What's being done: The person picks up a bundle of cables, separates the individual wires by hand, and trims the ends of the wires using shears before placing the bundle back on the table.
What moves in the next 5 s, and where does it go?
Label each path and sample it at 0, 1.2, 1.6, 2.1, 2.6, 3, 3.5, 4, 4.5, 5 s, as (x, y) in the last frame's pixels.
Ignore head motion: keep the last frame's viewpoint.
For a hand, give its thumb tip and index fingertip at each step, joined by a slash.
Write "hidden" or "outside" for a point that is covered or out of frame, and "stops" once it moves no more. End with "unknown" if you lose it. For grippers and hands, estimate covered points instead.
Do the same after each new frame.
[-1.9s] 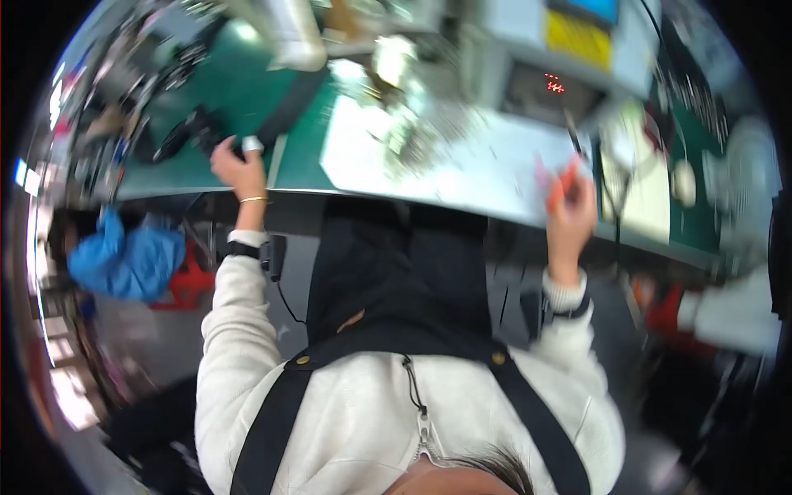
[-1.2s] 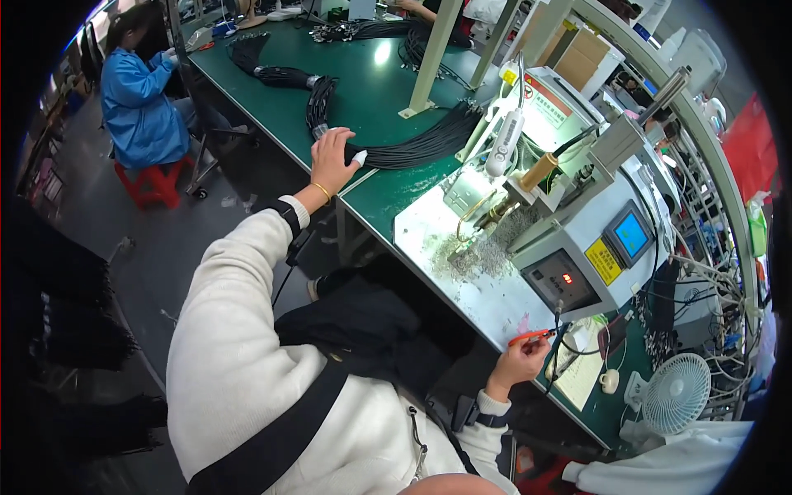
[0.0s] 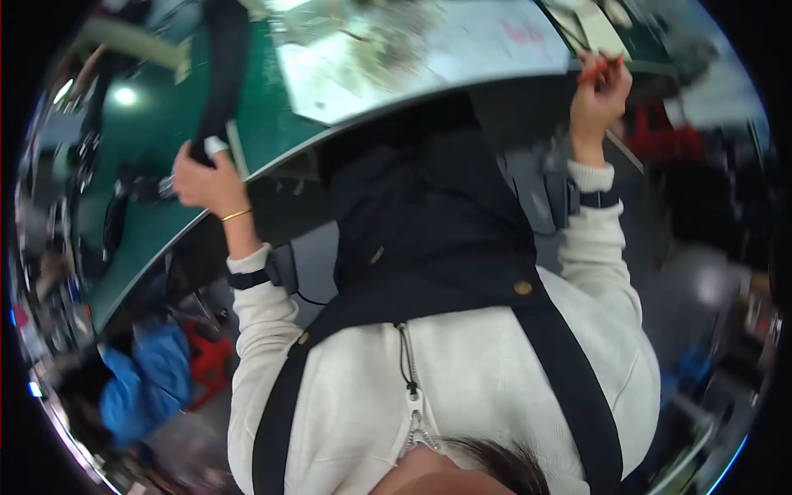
orange-handled shears: (598, 69) (593, 155) (580, 151) (611, 174) (584, 168) (612, 118) (490, 63) (484, 92) (507, 116) (345, 174)
bundle of black cables: (219, 105) (219, 105) (219, 105) (219, 105) (219, 105) (219, 105) (219, 105) (219, 105) (219, 103) (185, 168)
left hand: (213, 141)/(187, 145) (214, 148)/(184, 153) (219, 143)/(189, 148) (207, 142)/(181, 149) (201, 146)/(171, 158) (217, 121)/(191, 113) (213, 113)/(191, 110) (201, 111)/(185, 108) (186, 113)/(178, 110) (218, 141)/(198, 142)
right hand: (587, 61)/(602, 55) (584, 137)/(576, 138) (573, 132)/(567, 133) (608, 155)/(600, 150) (582, 156)/(574, 152) (612, 108)/(592, 100) (483, 64)/(460, 67) (475, 102)/(450, 110) (479, 134)/(456, 122) (310, 190)/(295, 188)

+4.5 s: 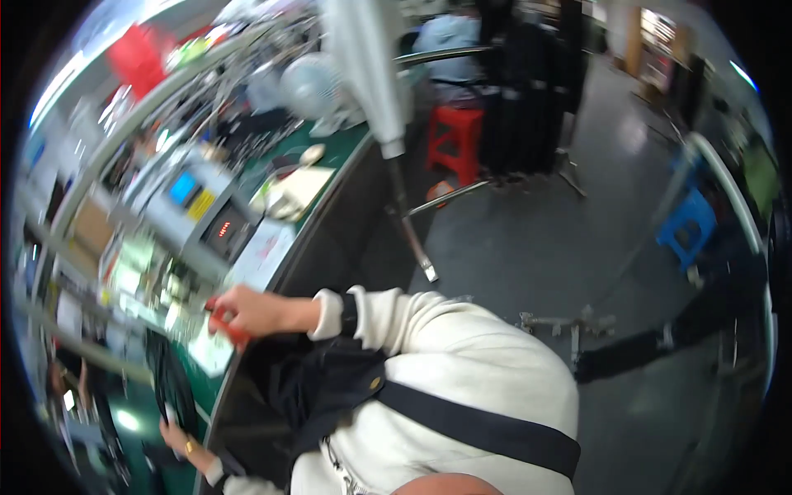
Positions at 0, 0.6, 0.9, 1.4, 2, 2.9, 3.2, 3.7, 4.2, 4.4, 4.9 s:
orange-handled shears: (223, 317) (225, 389) (204, 408) (195, 411) (206, 424) (201, 422) (200, 423) (188, 435) (202, 402) (198, 377) (208, 385)
bundle of black cables: (173, 394) (168, 420) (177, 419) (138, 434) (144, 417) (109, 449) (132, 468) (140, 449) (160, 419) (158, 443) (169, 400)
left hand: (168, 415)/(163, 416) (190, 419)/(180, 424) (202, 421)/(195, 422) (158, 432)/(160, 425) (153, 404)/(155, 397) unknown
right hand: (215, 333)/(214, 335) (220, 406)/(218, 411) (199, 416)/(192, 418) (189, 414)/(182, 415) (209, 426)/(202, 426) (204, 425)/(201, 424) (202, 424)/(198, 423) (184, 448)/(192, 454) (194, 416)/(199, 418) (186, 395)/(192, 402) (199, 399)/(214, 401)

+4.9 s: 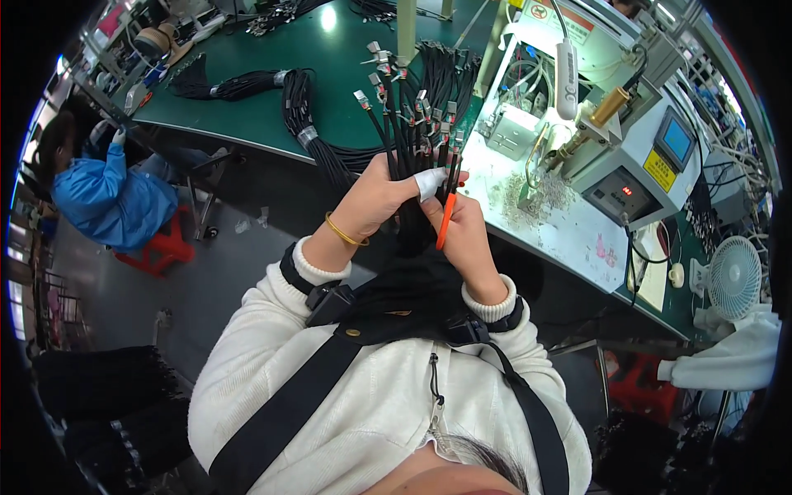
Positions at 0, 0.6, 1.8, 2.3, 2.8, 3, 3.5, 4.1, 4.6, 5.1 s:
orange-handled shears: (448, 210) (462, 250) (511, 265) (531, 243) (554, 258) (546, 249) (536, 257) (534, 241) (525, 262) (534, 255)
bundle of black cables: (415, 167) (317, 154) (460, 248) (502, 226) (470, 220) (473, 221) (478, 211) (481, 220) (480, 214) (479, 212)
left hand: (439, 171)/(452, 162) (306, 119)/(334, 92) (472, 249)/(485, 239) (514, 237)/(514, 227) (497, 226)/(502, 220) (493, 231)/(496, 224) (498, 228)/(499, 217) (505, 234)/(507, 220) (499, 231)/(498, 220) (501, 223)/(501, 216)
right hand: (424, 197)/(424, 215) (457, 253)/(464, 250) (495, 262)/(499, 215) (507, 240)/(508, 204) (539, 232)/(544, 213) (533, 229)/(525, 224) (526, 229)/(514, 234) (521, 228)/(510, 249) (519, 236)/(521, 230) (522, 230)/(517, 228)

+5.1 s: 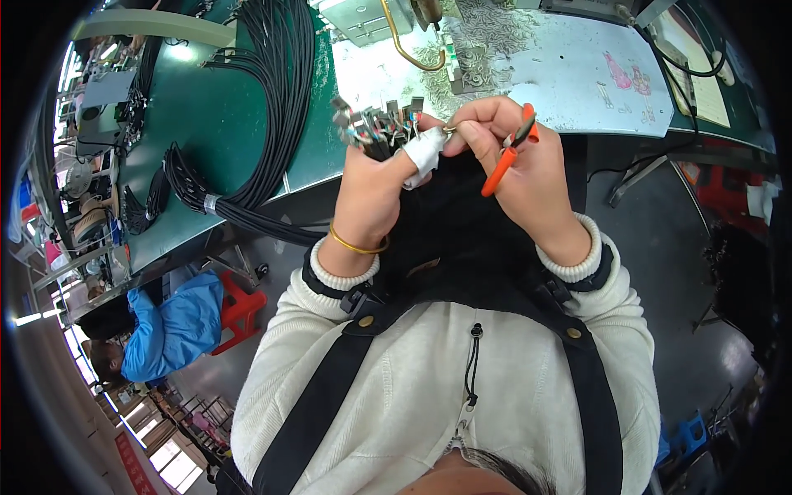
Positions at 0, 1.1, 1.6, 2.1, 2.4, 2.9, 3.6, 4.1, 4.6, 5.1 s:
orange-handled shears: (510, 152) (483, 152) (491, 47) (492, 48) (489, 51) (504, 69) (552, 110) (468, 151) (489, 141) (492, 44)
bundle of black cables: (385, 148) (396, 121) (401, 102) (398, 99) (396, 103) (389, 117) (382, 121) (368, 136) (387, 117) (397, 99)
left hand: (431, 137)/(428, 124) (425, 96)/(431, 89) (427, 58)/(433, 57) (427, 61)/(430, 59) (428, 57)/(429, 56) (419, 82)/(429, 77) (424, 107)/(424, 97) (421, 119)/(416, 102) (423, 85)/(423, 78) (430, 56)/(429, 56)
right hand: (465, 128)/(459, 127) (453, 149)/(474, 170) (459, 46)/(469, 66) (455, 50)/(462, 61) (455, 52)/(460, 61) (462, 66)/(469, 80) (506, 101)/(507, 117) (444, 161)/(483, 163) (463, 139)/(489, 155) (454, 49)/(469, 62)

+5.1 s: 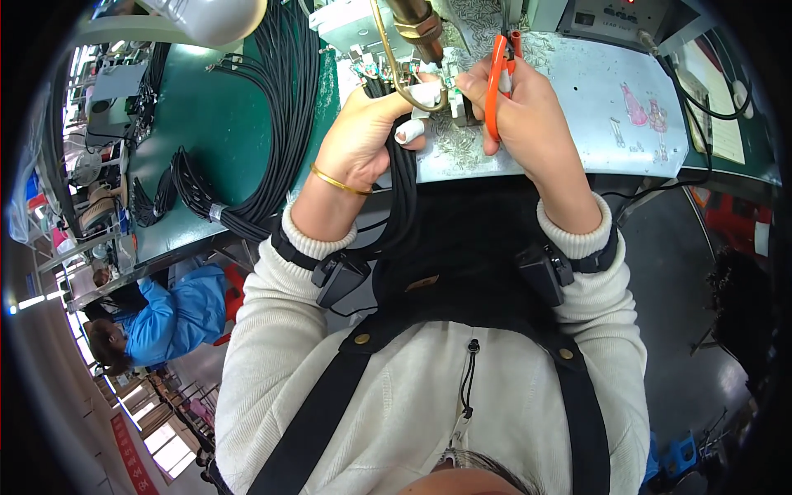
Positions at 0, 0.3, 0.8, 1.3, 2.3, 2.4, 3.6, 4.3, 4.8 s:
orange-handled shears: (499, 72) (501, 72) (504, 74) (540, 154) (489, 236) (487, 233) (524, 153) (504, 79) (509, 84)
bundle of black cables: (396, 130) (395, 128) (394, 134) (364, 188) (378, 189) (377, 189) (390, 142) (390, 123) (389, 127)
left hand: (431, 85)/(430, 83) (430, 92)/(431, 86) (432, 94)/(434, 86) (421, 176)/(427, 149) (430, 189)/(427, 169) (431, 188)/(428, 168) (423, 111)/(431, 104) (430, 90)/(427, 87) (429, 99)/(429, 92)
right hand: (457, 78)/(473, 90) (459, 80)/(473, 89) (458, 80)/(472, 89) (488, 147)/(497, 157) (478, 191)/(472, 184) (475, 188)/(470, 180) (472, 141)/(479, 164) (459, 79)/(472, 90) (461, 81)/(474, 96)

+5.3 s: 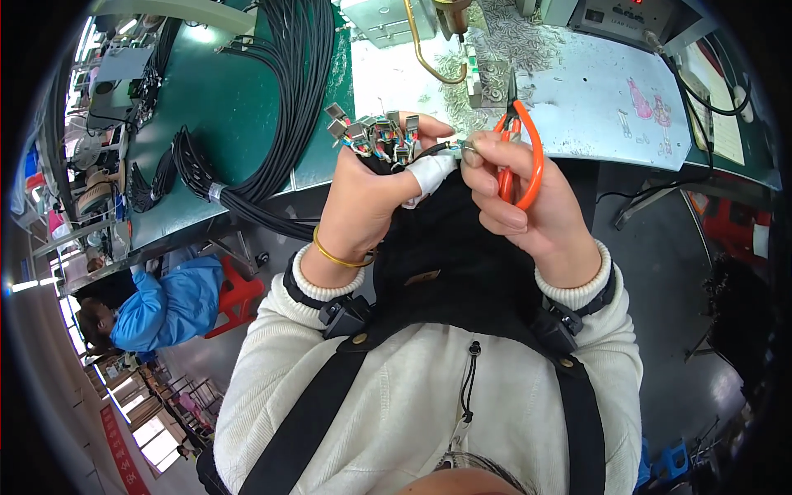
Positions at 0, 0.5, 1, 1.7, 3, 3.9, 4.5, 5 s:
orange-handled shears: (517, 142) (504, 185) (506, 185) (509, 187) (541, 170) (497, 212) (517, 178) (477, 194)
bundle of black cables: (384, 161) (384, 179) (385, 184) (379, 180) (413, 182) (389, 173) (393, 179) (382, 169)
left hand: (443, 160)/(443, 135) (449, 175)/(443, 152) (442, 181)/(423, 153) (440, 177)/(414, 153) (467, 184)/(467, 156) (440, 184)/(436, 165) (448, 173)/(445, 157) (441, 164)/(442, 149)
right hand: (487, 130)/(481, 163) (485, 191)/(515, 178) (503, 191)/(526, 172) (507, 197)/(531, 168) (488, 161)/(495, 172) (466, 183)/(474, 173) (474, 168)/(477, 164) (462, 198)/(491, 205)

